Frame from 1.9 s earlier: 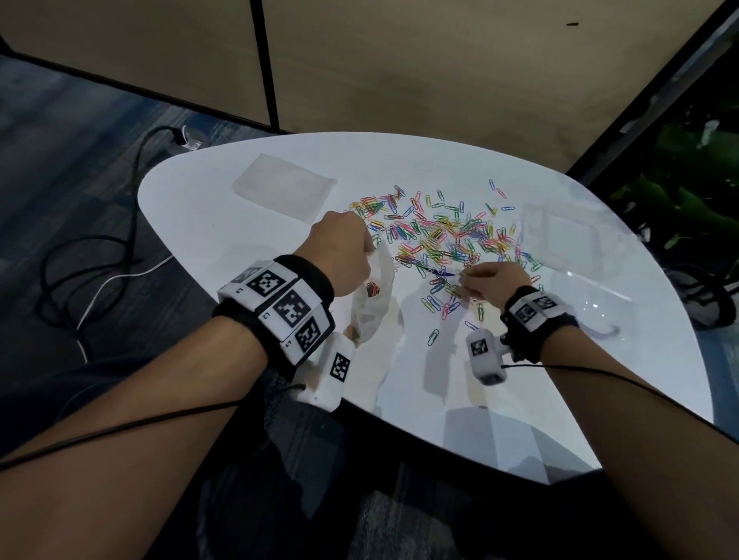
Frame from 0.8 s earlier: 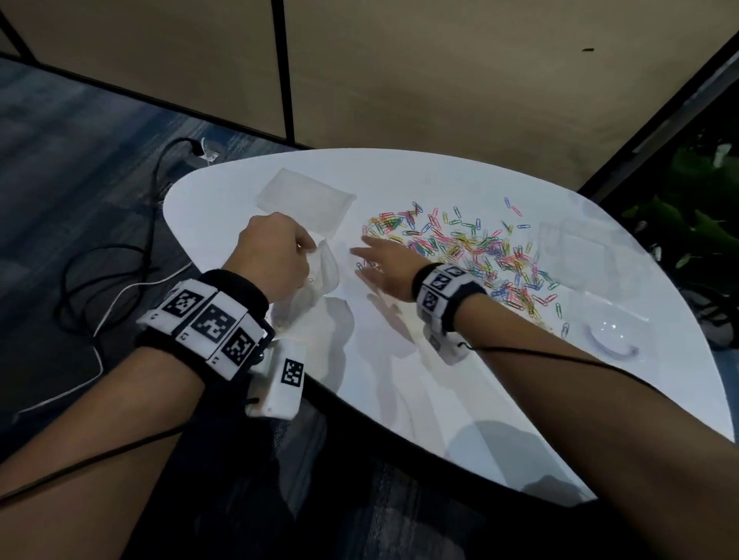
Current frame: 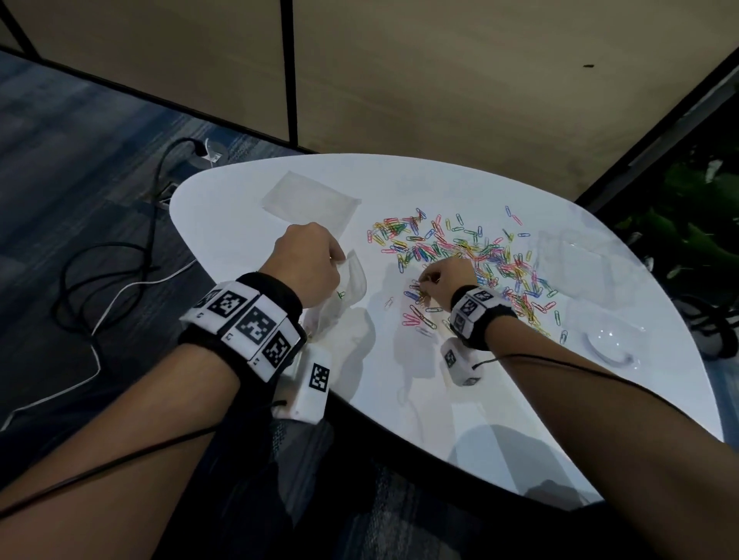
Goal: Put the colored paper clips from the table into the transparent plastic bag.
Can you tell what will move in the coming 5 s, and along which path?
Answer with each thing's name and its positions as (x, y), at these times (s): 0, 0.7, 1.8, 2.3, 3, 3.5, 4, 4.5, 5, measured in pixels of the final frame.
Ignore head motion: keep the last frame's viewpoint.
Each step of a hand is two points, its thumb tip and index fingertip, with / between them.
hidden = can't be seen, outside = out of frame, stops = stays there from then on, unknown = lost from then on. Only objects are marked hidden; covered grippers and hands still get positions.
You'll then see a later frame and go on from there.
transparent plastic bag: (343, 292) (350, 288) (356, 291) (350, 305) (362, 290) (370, 293) stops
left hand: (324, 260)/(342, 259) (328, 260)/(347, 258) (338, 264)/(352, 258) (345, 268)/(358, 270) (343, 264)/(359, 261) (350, 267)/(366, 261) (358, 269)/(370, 264) stops
right hand: (424, 280)/(421, 280) (406, 247)/(390, 244) (433, 301)/(429, 299) (362, 289)/(355, 278) (443, 326)/(435, 294) (461, 326)/(457, 327) (435, 261)/(434, 252) (421, 250)/(410, 248) (443, 375)/(435, 328)

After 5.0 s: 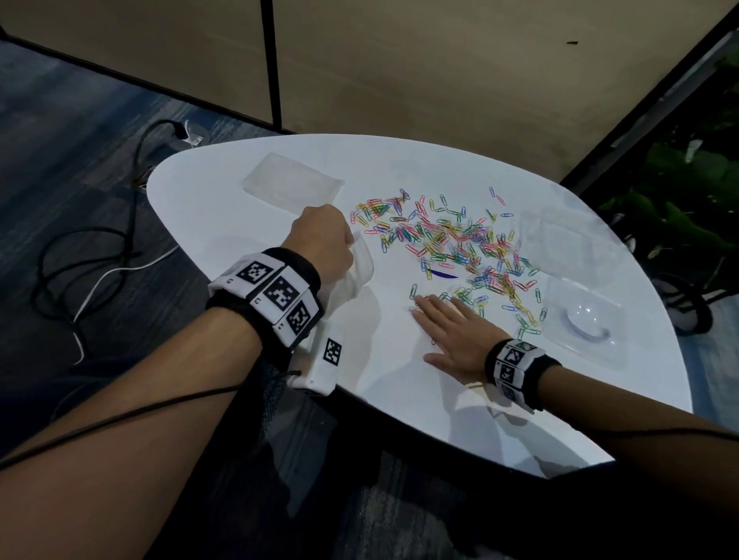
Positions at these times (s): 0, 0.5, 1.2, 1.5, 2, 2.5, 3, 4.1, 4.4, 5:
transparent plastic bag: (352, 271) (363, 273) (410, 282) (399, 291) (387, 274) (397, 276) (419, 285) (454, 304) (448, 289) (432, 292)
colored paper clips: (456, 245) (456, 245) (456, 245) (456, 245) (456, 245) (467, 242) (503, 236) stops
left hand: (338, 245)/(351, 243) (349, 248)/(363, 245) (396, 259)/(409, 271) (399, 253)/(411, 259) (376, 245)/(387, 242) (385, 248)/(396, 244) (410, 262)/(420, 254) (458, 264)/(467, 265) (434, 258)/(438, 267) (412, 260)/(420, 276)
right hand: (425, 352)/(418, 306) (467, 316)/(459, 301) (434, 254)/(432, 246) (413, 270)/(405, 266) (420, 350)/(417, 307) (488, 318)/(481, 284) (511, 288)/(509, 286) (469, 286)/(453, 290) (524, 320)/(530, 292) (496, 294)/(487, 292)

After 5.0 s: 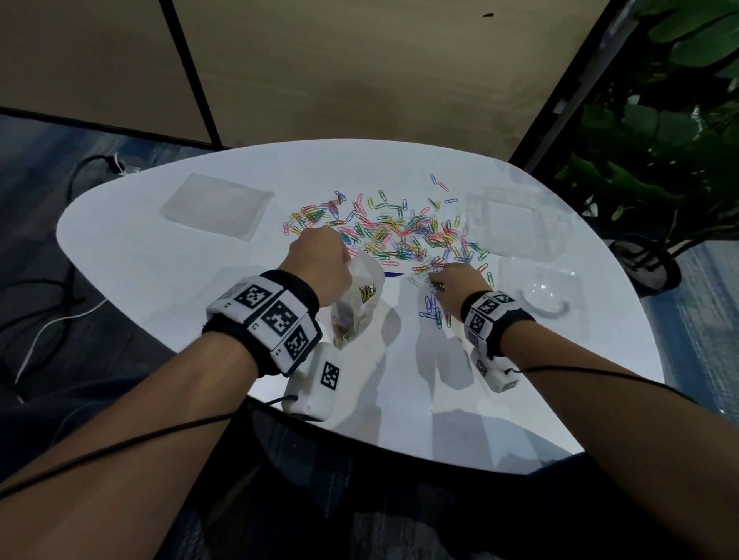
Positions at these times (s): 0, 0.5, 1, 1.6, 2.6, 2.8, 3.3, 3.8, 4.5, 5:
left hand: (331, 268)/(340, 284) (336, 274)/(337, 280) (356, 267)/(366, 262) (334, 263)/(344, 270) (353, 266)/(364, 262) (360, 265)/(369, 267) (361, 265)/(374, 262) (343, 261)/(358, 259) (336, 261)/(350, 259) (340, 265)/(352, 262)
right hand: (443, 286)/(436, 285) (451, 265)/(453, 262) (387, 277)/(377, 270) (408, 287)/(431, 266) (391, 243)/(387, 244) (376, 273)/(370, 267) (384, 278)/(371, 289) (465, 288)/(470, 254) (420, 297)/(396, 258) (432, 273)/(431, 271)

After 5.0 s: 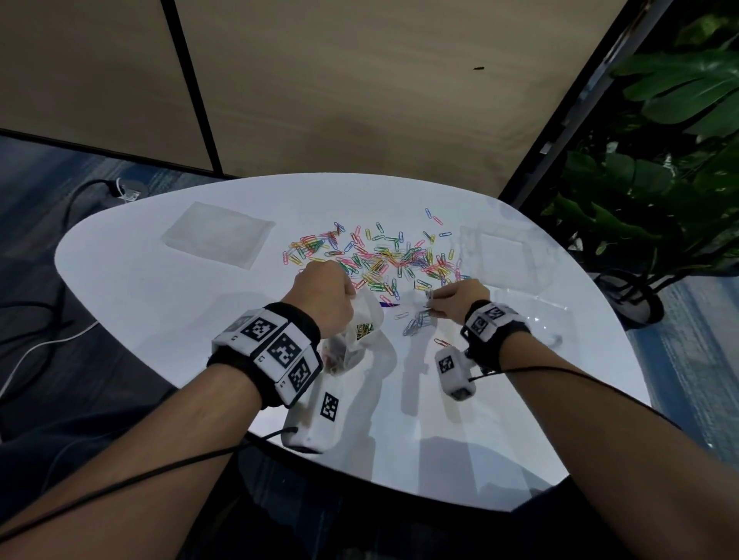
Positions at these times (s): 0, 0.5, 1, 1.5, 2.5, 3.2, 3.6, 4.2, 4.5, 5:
transparent plastic bag: (356, 330) (363, 334) (355, 335) (328, 324) (326, 324) (320, 319) (300, 322) (305, 324) (315, 327) (344, 320)
left hand: (341, 297)/(352, 294) (354, 297)/(366, 297) (347, 291)/(365, 292) (303, 283)/(321, 282) (307, 289)/(323, 288) (295, 282)/(314, 282) (272, 284)/(291, 288) (282, 288)/(300, 292) (297, 297)/(313, 294) (328, 292)/(342, 291)
right hand: (428, 304)/(427, 302) (378, 307)/(379, 304) (388, 300)/(362, 298) (402, 347)/(423, 314) (398, 283)/(401, 284) (399, 317)/(417, 285) (361, 300)/(368, 267) (378, 293)/(381, 297) (363, 266)/(359, 269) (384, 290)/(365, 286)

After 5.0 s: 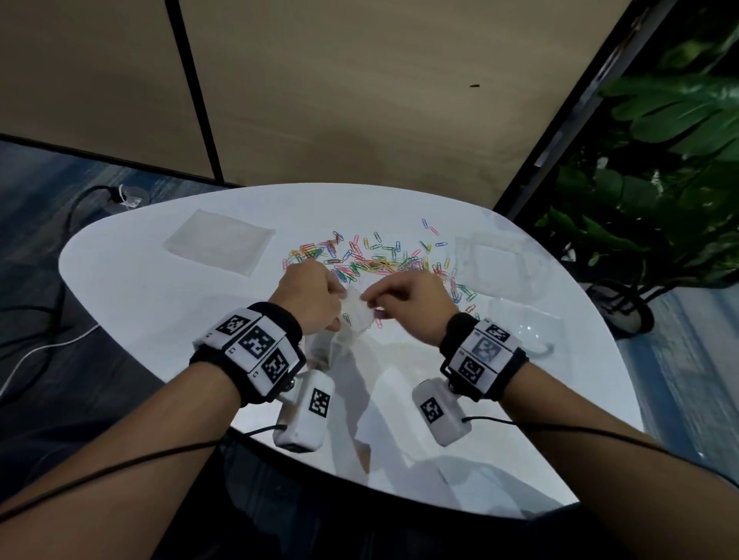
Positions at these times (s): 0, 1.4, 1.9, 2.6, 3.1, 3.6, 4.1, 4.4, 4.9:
transparent plastic bag: (343, 327) (338, 330) (338, 331) (345, 310) (347, 311) (347, 315) (354, 322) (341, 311) (335, 313)
left hand: (327, 300)/(341, 299) (324, 301)/(337, 300) (338, 297)/(347, 293) (327, 274)/(343, 277) (335, 275)/(348, 279) (337, 280)/(352, 280) (351, 281)/(363, 280) (323, 275)/(336, 275) (321, 278)/(334, 278)
right hand: (381, 298)/(364, 295) (420, 289)/(419, 291) (358, 291)/(351, 289) (416, 238)/(412, 222) (408, 273)/(399, 266) (412, 262)/(406, 258) (389, 286)/(375, 283) (431, 269)/(437, 256) (422, 290)/(412, 294)

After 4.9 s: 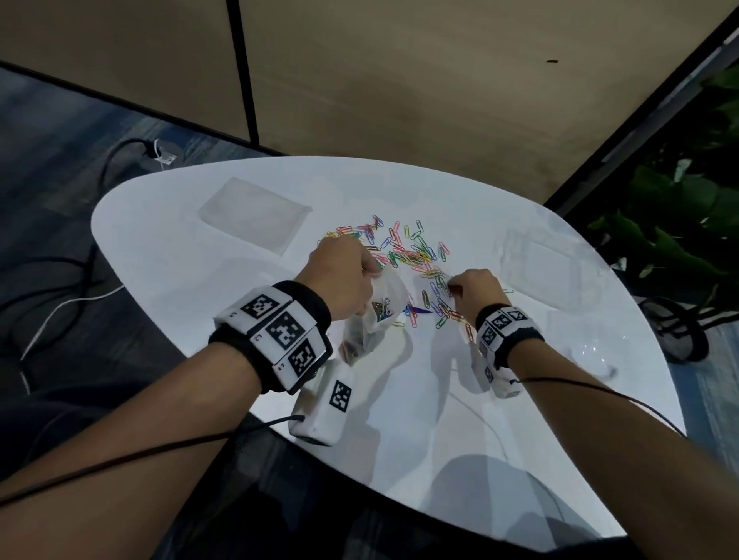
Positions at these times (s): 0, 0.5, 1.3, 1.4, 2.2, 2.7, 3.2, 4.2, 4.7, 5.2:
transparent plastic bag: (373, 312) (382, 314) (378, 315) (376, 315) (329, 313) (342, 317) (341, 314) (292, 307) (300, 305) (282, 308)
left hand: (362, 272)/(375, 273) (371, 279)/(382, 276) (372, 269)/(384, 272) (360, 271)/(369, 272) (307, 275)/(320, 283) (336, 284)/(348, 292) (326, 277)/(341, 283) (271, 271)/(291, 274) (282, 273)/(298, 276) (272, 263)/(288, 265)
right hand: (463, 291)/(450, 293) (462, 260)/(458, 256) (420, 264)/(407, 263) (454, 258)/(439, 257) (443, 306)/(436, 308) (401, 261)/(394, 253) (389, 273)/(378, 274) (414, 299)/(413, 301) (324, 271)/(320, 273) (296, 267)/(287, 282)

